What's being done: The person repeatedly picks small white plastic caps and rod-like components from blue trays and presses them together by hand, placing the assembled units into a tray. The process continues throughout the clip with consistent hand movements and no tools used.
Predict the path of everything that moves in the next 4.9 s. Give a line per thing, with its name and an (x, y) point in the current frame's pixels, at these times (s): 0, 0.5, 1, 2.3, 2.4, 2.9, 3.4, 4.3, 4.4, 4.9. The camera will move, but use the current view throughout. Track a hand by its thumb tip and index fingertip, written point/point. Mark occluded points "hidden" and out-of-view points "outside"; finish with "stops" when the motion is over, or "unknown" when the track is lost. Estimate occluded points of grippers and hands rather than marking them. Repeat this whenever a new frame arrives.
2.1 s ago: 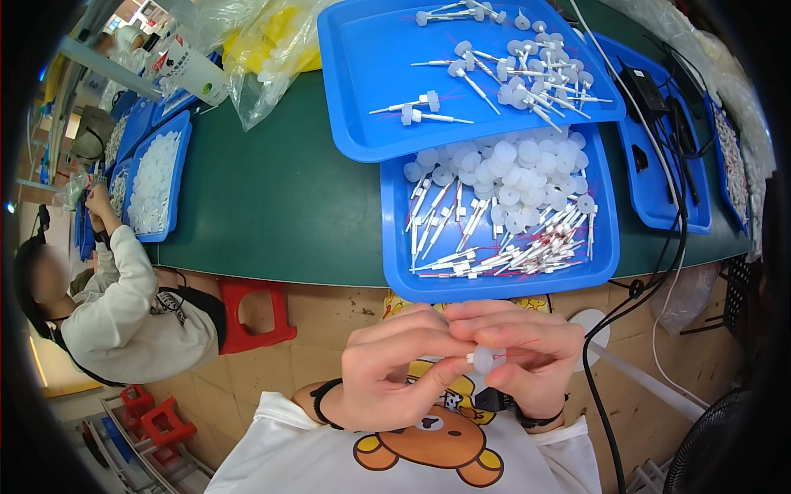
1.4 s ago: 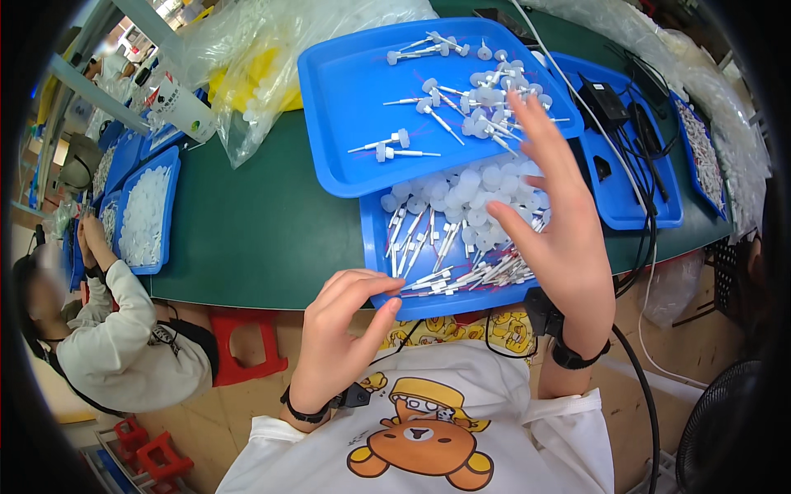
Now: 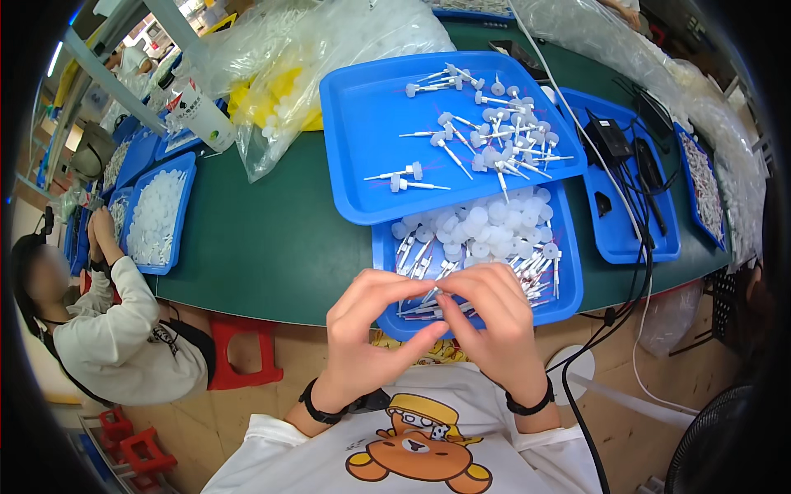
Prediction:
white rod with red wires: (435, 291) (462, 324) (529, 316) (522, 329) (522, 332) (525, 336) (525, 337) (504, 339) (501, 339) (496, 347)
translucent round plastic cap: hidden hidden hidden (461, 291) (460, 294) (459, 299) (459, 321) (481, 340) (482, 342) (485, 351)
left hand: (429, 314)/(428, 286) (457, 325)/(453, 316) (470, 243)/(475, 213) (467, 313)/(472, 275) (465, 315)/(472, 277) (462, 322)/(471, 283) (458, 347)/(469, 303) (479, 355)/(485, 328) (479, 355)/(485, 333) (480, 360)/(486, 340)
right hand: (443, 301)/(443, 286) (467, 337)/(476, 318) (525, 325)/(533, 306) (512, 332)/(515, 317) (513, 338)/(513, 321) (516, 351)/(516, 323) (519, 346)/(518, 321) (500, 346)/(513, 334) (498, 348)/(507, 339) (494, 353)/(491, 347)

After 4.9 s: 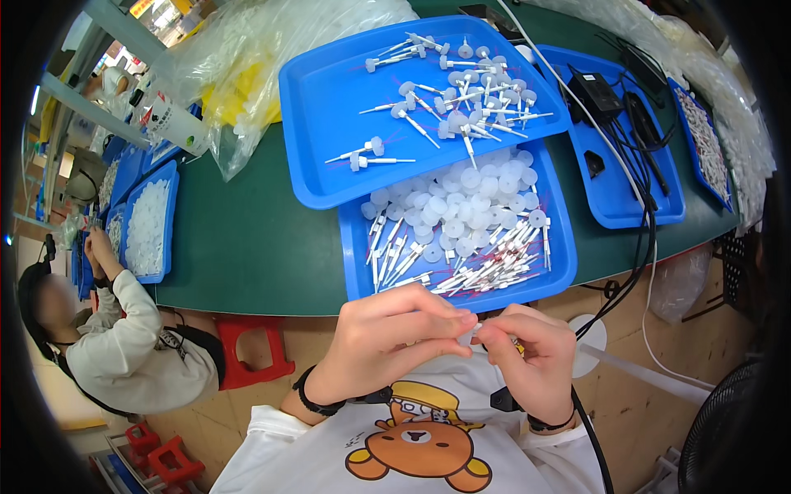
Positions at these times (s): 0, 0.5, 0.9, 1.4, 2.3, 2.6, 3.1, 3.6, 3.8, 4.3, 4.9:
white rod with red wires: (480, 331) (469, 303) (454, 218) (430, 114) stops
translucent round plastic cap: (466, 336) (437, 291) (441, 200) (440, 89) stops
white rod with red wires: hidden hidden hidden hidden (409, 274) (483, 279) (504, 289) (509, 304) (512, 306) (512, 304) (506, 301)
translucent round plastic cap: hidden hidden hidden hidden (365, 268) (379, 280) (415, 301) (419, 298) (424, 301) stops
left hand: (461, 346)/(464, 324) (423, 314)/(417, 272) (380, 299)/(380, 278) (398, 282)/(398, 262) (359, 283)/(350, 248) (374, 301)/(367, 260) (410, 327)/(407, 280) (413, 324)/(412, 280) (418, 326)/(417, 282) (423, 323)/(417, 276) (425, 324)/(425, 280)
right hand: (477, 337)/(474, 331) (489, 309)/(486, 316) (452, 215)/(454, 182) (439, 290)/(438, 258) (433, 275)/(421, 260) (440, 291)/(453, 272) (463, 300)/(484, 277) (466, 309)/(494, 290) (465, 308)/(493, 289) (468, 308)/(495, 290) (462, 308)/(486, 288)

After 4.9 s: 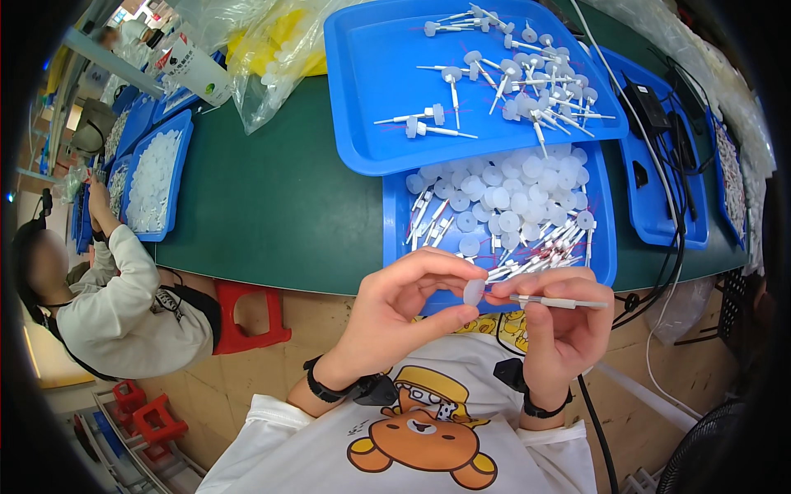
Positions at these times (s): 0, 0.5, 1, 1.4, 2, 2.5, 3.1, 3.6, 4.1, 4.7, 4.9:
white rod with red wires: (556, 303) (516, 311) (493, 325) (487, 321) (529, 141) (460, 121) stops
translucent round plastic cap: (473, 291) (471, 297) (473, 318) (470, 320) (503, 116) (471, 97) stops
white rod with red wires: hidden hidden hidden hidden hidden hidden hidden (522, 260) (552, 320) stops
translucent round plastic cap: hidden hidden hidden hidden hidden hidden (395, 246) (406, 263) (448, 303) (457, 302) (463, 305)
left hand: (470, 317)/(477, 270) (470, 324)/(478, 274) (463, 334)/(473, 307) (464, 338)/(467, 309) (406, 266)/(405, 245) (427, 269)/(433, 249) (399, 262)/(396, 231) (401, 281)/(397, 242) (434, 327)/(446, 281) (445, 327)/(457, 283) (451, 328)/(463, 282)
right hand: (513, 305)/(547, 287) (494, 312)/(511, 298) (489, 331)/(496, 316) (489, 327)/(485, 317) (533, 182)/(519, 175) (482, 259)/(482, 239) (463, 255)/(462, 234) (489, 265)/(500, 250) (506, 327)/(529, 303) (509, 323)/(534, 301) (508, 318)/(531, 302)

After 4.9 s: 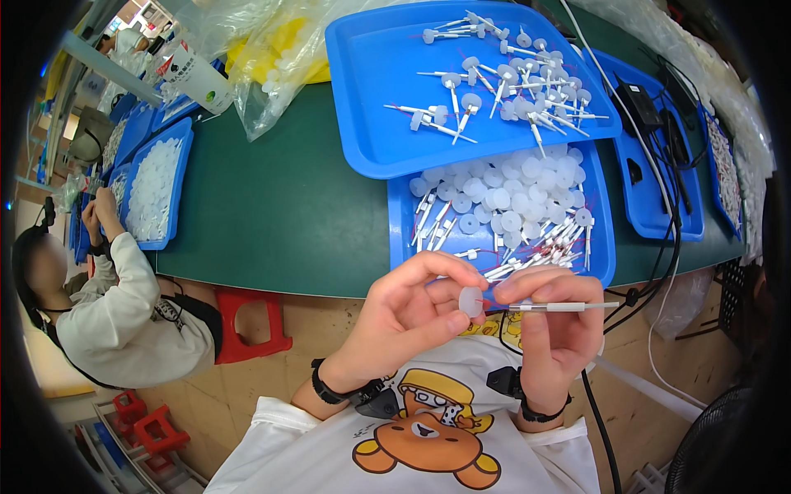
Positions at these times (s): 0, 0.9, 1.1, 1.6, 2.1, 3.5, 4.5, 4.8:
white rod with red wires: (560, 306) (524, 340) (520, 345) (482, 324) (489, 328) hidden hidden hidden
translucent round plastic cap: (471, 301) (478, 323) (477, 327) (465, 317) (475, 331) hidden hidden hidden
white rod with red wires: hidden hidden hidden hidden hidden (465, 260) (575, 267) (583, 303)
translucent round plastic cap: hidden hidden hidden hidden hidden hidden (469, 240) (489, 291)
left hand: (461, 325)/(470, 279) (468, 344)/(486, 304) (464, 346)/(485, 307) (458, 339)/(470, 301) (468, 349)/(476, 321) (432, 257)/(438, 243) (466, 254)/(469, 234) (488, 309)/(491, 271)
right hand: (515, 312)/(537, 295) (502, 337)/(508, 329) (499, 344)/(504, 335) (494, 330)/(500, 313) (486, 338)/(482, 327) (495, 265)/(492, 252) (550, 275)/(566, 254) (546, 298)/(570, 285)

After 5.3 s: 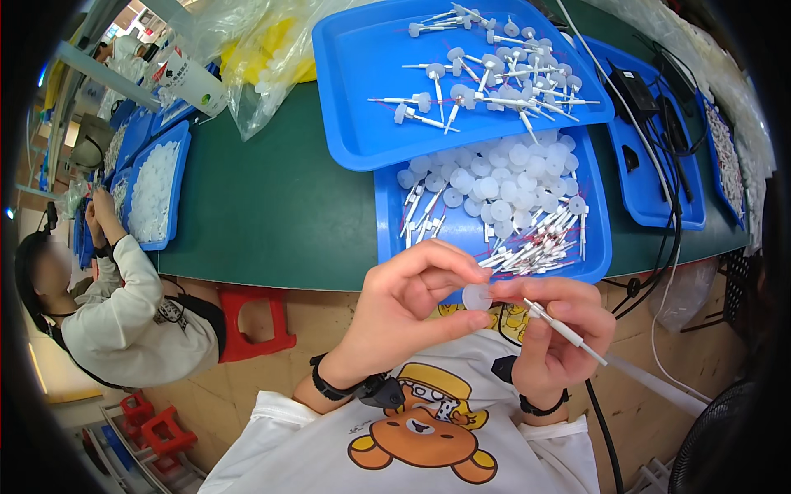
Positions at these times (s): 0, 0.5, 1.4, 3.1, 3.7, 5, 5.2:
white rod with red wires: (564, 331) (546, 357) (514, 347) (411, 85) stops
translucent round plastic cap: (477, 296) (478, 290) (480, 328) (393, 73) stops
white rod with red wires: hidden hidden hidden (441, 263) (563, 269) (611, 273) (590, 256)
left hand: (477, 327)/(478, 276) (476, 318)/(476, 274) (478, 344)/(484, 316) (422, 248)/(438, 236) (490, 229)/(497, 200) (501, 234)/(506, 204) (498, 243)/(508, 209)
right hand: (516, 320)/(553, 304) (500, 334)/(531, 325) (500, 341)/(508, 326) (481, 273)/(477, 263) (558, 271)/(565, 259) (580, 272)/(600, 261) (556, 256)/(577, 239)

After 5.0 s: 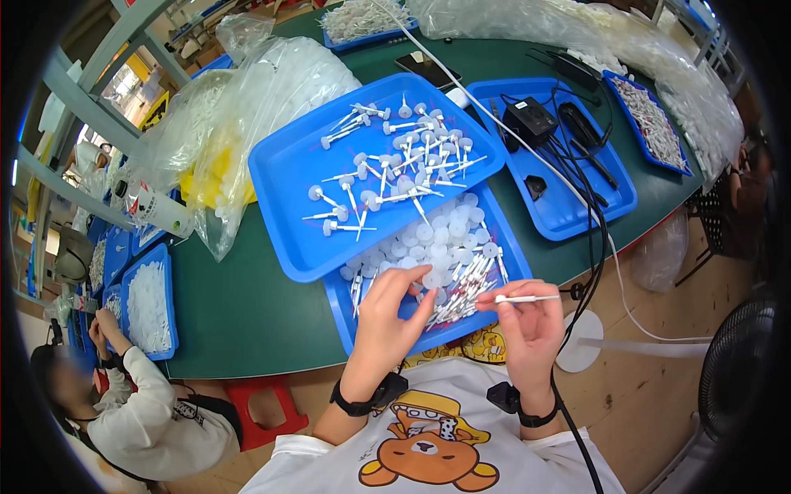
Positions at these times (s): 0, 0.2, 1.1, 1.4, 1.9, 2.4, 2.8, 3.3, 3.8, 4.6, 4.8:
white rod with red wires: (524, 299) (499, 290) (460, 269) (450, 281) (441, 289) (447, 302) (424, 288) (318, 226) stops
translucent round plastic cap: (431, 280) (432, 287) (438, 292) (438, 301) (438, 311) (443, 328) (418, 315) (316, 252) stops
white rod with red wires: hidden hidden hidden hidden hidden hidden hidden hidden hidden (442, 299) (483, 277)
left hand: (431, 294)/(427, 271) (431, 301)/(428, 275) (433, 309)/(428, 276) (439, 315)/(434, 283) (437, 324)/(435, 291) (439, 336)/(443, 306) (413, 325)/(408, 294) (337, 287)/(318, 253) (420, 308)/(417, 285) (395, 305)/(402, 280) (375, 299)/(392, 278)
right hand: (498, 306)/(510, 294) (472, 301)/(484, 283) (453, 298)/(462, 277) (451, 307)/(456, 288) (456, 319)/(459, 297) (452, 332)/(455, 318) (440, 319)/(440, 288) (455, 302)/(450, 288) (448, 305)/(446, 283) (456, 303)/(452, 293) (466, 296)/(470, 278)

